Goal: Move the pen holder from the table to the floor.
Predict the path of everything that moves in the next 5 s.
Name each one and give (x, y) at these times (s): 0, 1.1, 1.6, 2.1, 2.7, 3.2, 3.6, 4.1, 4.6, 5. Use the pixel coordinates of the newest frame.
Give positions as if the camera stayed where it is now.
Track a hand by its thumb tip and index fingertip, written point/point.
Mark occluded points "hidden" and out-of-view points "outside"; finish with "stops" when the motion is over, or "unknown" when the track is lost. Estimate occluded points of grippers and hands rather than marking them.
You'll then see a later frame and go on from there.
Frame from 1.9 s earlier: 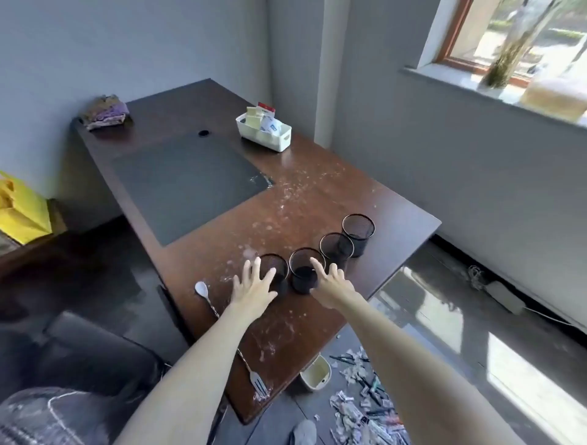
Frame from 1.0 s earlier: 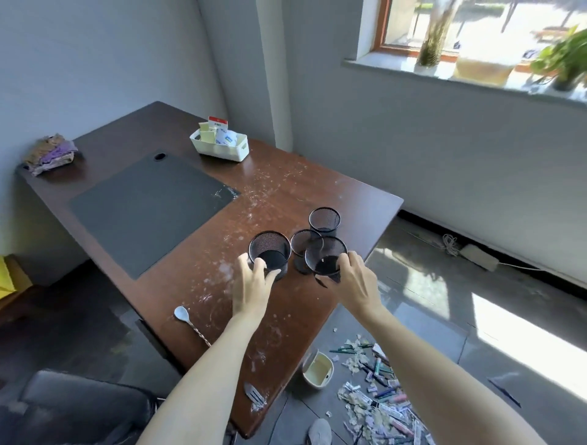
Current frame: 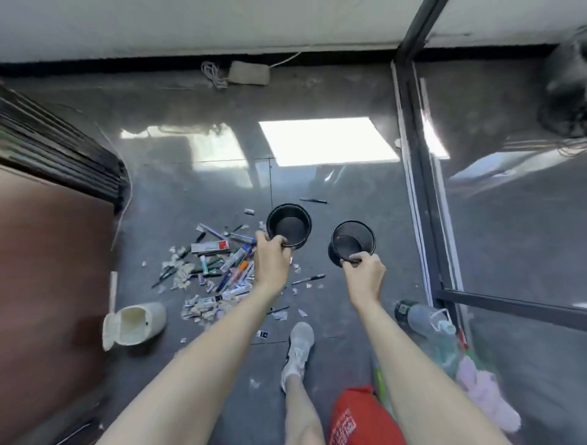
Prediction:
black mesh pen holder: (289, 226) (320, 224) (313, 222) stops
black mesh pen holder: (351, 243) (346, 235) (335, 225) stops
black mesh pen holder: outside outside outside outside outside outside outside outside outside (11, 217)
left hand: (285, 248)/(285, 245) (322, 240)/(321, 233) (312, 242)/(310, 230) (286, 214)/(284, 201) outside outside outside outside outside outside
right hand: (344, 263)/(347, 260) (342, 246)/(346, 243) (332, 243)/(339, 233) (322, 212)/(323, 206) (38, 225)/(52, 216) outside outside outside outside outside

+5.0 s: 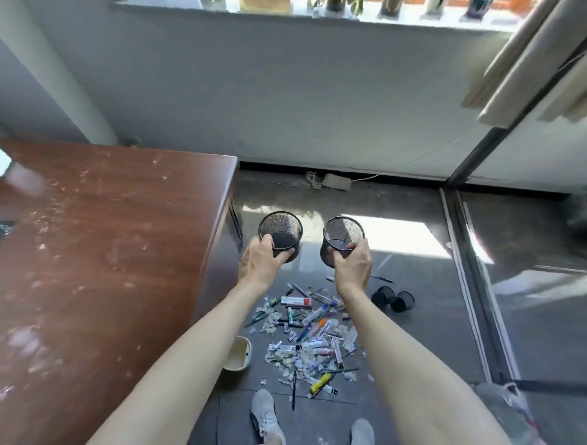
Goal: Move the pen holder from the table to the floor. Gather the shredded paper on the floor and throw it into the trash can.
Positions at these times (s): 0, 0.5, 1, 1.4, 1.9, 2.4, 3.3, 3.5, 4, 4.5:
black mesh pen holder: (281, 235) (366, 303) (381, 318) (391, 319) (393, 316) (391, 315) (386, 321) (391, 318) stops
black mesh pen holder: (342, 240) (410, 322) (414, 331) (418, 325) (416, 329) (413, 325) stops
left hand: (291, 247)/(272, 249) (377, 316)/(364, 314) (382, 331)/(372, 325) (388, 328)/(382, 325) (391, 326)/(387, 322) (387, 325)/(383, 322) (351, 317)/(358, 308) (323, 321)/(331, 310) (309, 349)/(311, 336) (311, 360)/(316, 343)
right hand: (336, 249)/(349, 247) (405, 325)/(416, 330) (408, 333)/(415, 337) (413, 327)/(419, 330) (412, 331)/(416, 334) (410, 336)/(413, 333) (388, 319)/(391, 311) (353, 319)/(352, 309) (328, 334)/(325, 326) (328, 359)/(321, 349)

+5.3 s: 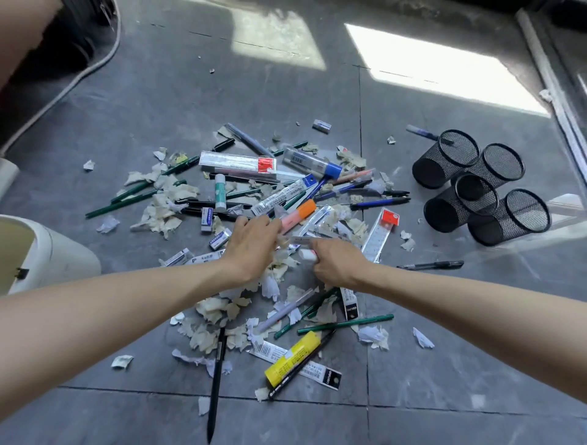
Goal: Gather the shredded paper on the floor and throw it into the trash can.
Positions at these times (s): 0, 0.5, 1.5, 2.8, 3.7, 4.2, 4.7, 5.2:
yellow glue stick: (293, 358) (293, 358) (293, 358) (293, 358) (293, 358) (293, 358) (293, 358) (311, 348)
pink highlighter: (305, 252) (288, 219) (300, 206) stops
lavender pen: (285, 311) (285, 311) (285, 311) hidden (292, 283) (304, 199) (311, 204) (311, 204)
green pencil: (346, 324) (346, 324) (346, 324) (346, 324) (346, 324) (346, 324) (346, 324) (326, 324)
black pen: (216, 384) (216, 384) (216, 384) (213, 388) (256, 237) (279, 176) (267, 188) (267, 188)
left hand: (274, 233)/(282, 227) (271, 217)/(275, 215) (273, 312)/(275, 273) (223, 383)/(209, 380) (252, 250)/(245, 255) (267, 186)/(257, 181) (314, 310)/(309, 304) (293, 356)/(296, 337)
right hand: (317, 259)/(314, 257) (288, 234)/(299, 218) (319, 268)/(304, 254) (261, 325)/(261, 300) (291, 278)/(306, 261) (320, 201)/(312, 193) (322, 251)/(322, 245) (349, 318)/(337, 299)

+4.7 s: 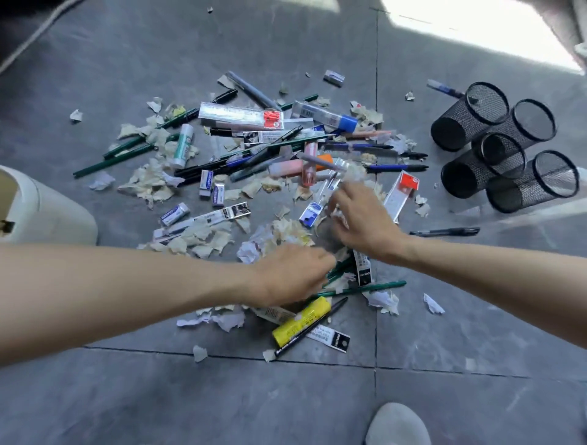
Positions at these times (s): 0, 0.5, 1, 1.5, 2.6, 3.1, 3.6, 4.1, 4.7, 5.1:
yellow glue stick: (302, 321) (320, 311) (312, 290) (349, 297) (370, 184) (361, 190) stops
pen refill packet with black end: (362, 267) (362, 267) (362, 267) (362, 267) (362, 267) (423, 213) (427, 189) (398, 240) (384, 180) (377, 170)
green pencil: (361, 289) (334, 290) (348, 255) (416, 257) (427, 235) (394, 265) (389, 272) (390, 282) (406, 297) (401, 206)
green pencil: (321, 283) (322, 286) (345, 300) (379, 285) (388, 280) (381, 276) (383, 283) (412, 328) (405, 281) (394, 201)
left hand: (324, 273)/(318, 267) (301, 318)/(303, 300) (297, 286)/(301, 279) (333, 301)/(328, 290) (356, 192)/(353, 171) (372, 196)/(371, 197) (382, 185)/(385, 172) (371, 227)/(368, 220) (360, 173)/(346, 152) (338, 194)/(342, 187)
right hand: (333, 213)/(333, 207) (358, 282)/(346, 264) (359, 250)/(360, 253) (402, 280)/(404, 266) (454, 248)/(455, 226) (422, 270)/(420, 263) (419, 277)/(418, 271) (397, 295)/(417, 288) (419, 295)/(427, 290) (405, 216)/(403, 217)

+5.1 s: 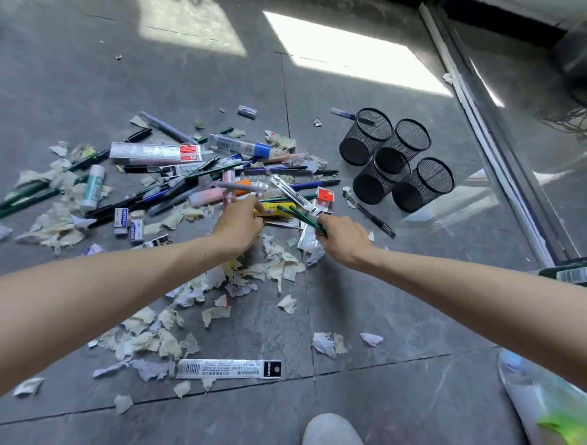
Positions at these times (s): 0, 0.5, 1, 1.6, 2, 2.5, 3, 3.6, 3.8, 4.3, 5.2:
green pencil: (303, 217) (278, 205) (300, 232) (300, 232) (299, 230) (307, 226) (317, 208) (306, 194) (310, 200) (296, 221) (296, 221)
green pencil: (307, 215) (281, 217) (309, 278) (305, 286) (310, 285) (299, 223) (304, 205) (292, 196) (294, 207) (300, 236) (302, 283)
left hand: (257, 214)/(262, 208) (229, 229)/(237, 224) (285, 313)/(285, 292) (261, 271)/(270, 267) (271, 285)/(275, 281) (275, 243)/(279, 236) (286, 225)/(281, 216) (286, 204)/(284, 199) (279, 212)/(286, 200) (289, 268)/(291, 233) (270, 288)/(276, 287)
right hand: (321, 227)/(321, 228) (310, 212)/(308, 201) (335, 264)/(343, 244) (344, 258)/(337, 242) (353, 257)/(354, 240) (340, 232)/(344, 223) (338, 216)/(342, 203) (346, 201)/(342, 197) (336, 243)/(341, 221) (355, 244)/(371, 230) (319, 282)/(300, 267)

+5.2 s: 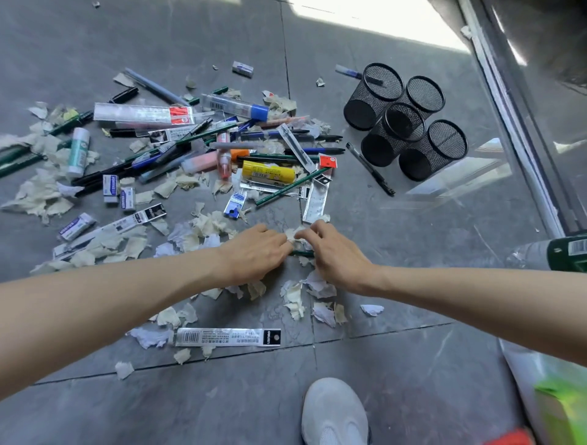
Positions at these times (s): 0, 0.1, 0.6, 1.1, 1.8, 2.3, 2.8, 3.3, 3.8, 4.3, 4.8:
pen refill packet with black end: (227, 338) (227, 338) (227, 338) (227, 338) (251, 339) (255, 352) (284, 247) (297, 171) (286, 166) stops
green pencil: (301, 253) (297, 252) (304, 249) (301, 162) (300, 204) stops
shredded paper scraps: (225, 292) (225, 292) (225, 292) (243, 278) (214, 267) (216, 278) (232, 289) (241, 283) (196, 283) (199, 295) (200, 294)
left hand: (269, 259)/(275, 257) (267, 250)/(278, 250) (264, 222)/(267, 232) (272, 178)/(275, 176) (261, 325)/(254, 310) (230, 355)/(233, 343) (307, 240)/(307, 202) (283, 180)/(263, 156) (252, 371)/(247, 372) outside/(269, 444) (262, 381)/(281, 349)
right hand: (319, 252)/(300, 237) (315, 251)/(296, 235) (333, 239)/(303, 209) (332, 282)/(293, 251) (339, 315)/(343, 263) (315, 306)/(318, 260) (342, 298)/(358, 264) (314, 301)/(336, 268) (260, 331)/(246, 281) (289, 335)/(277, 284) (308, 324)/(303, 273)

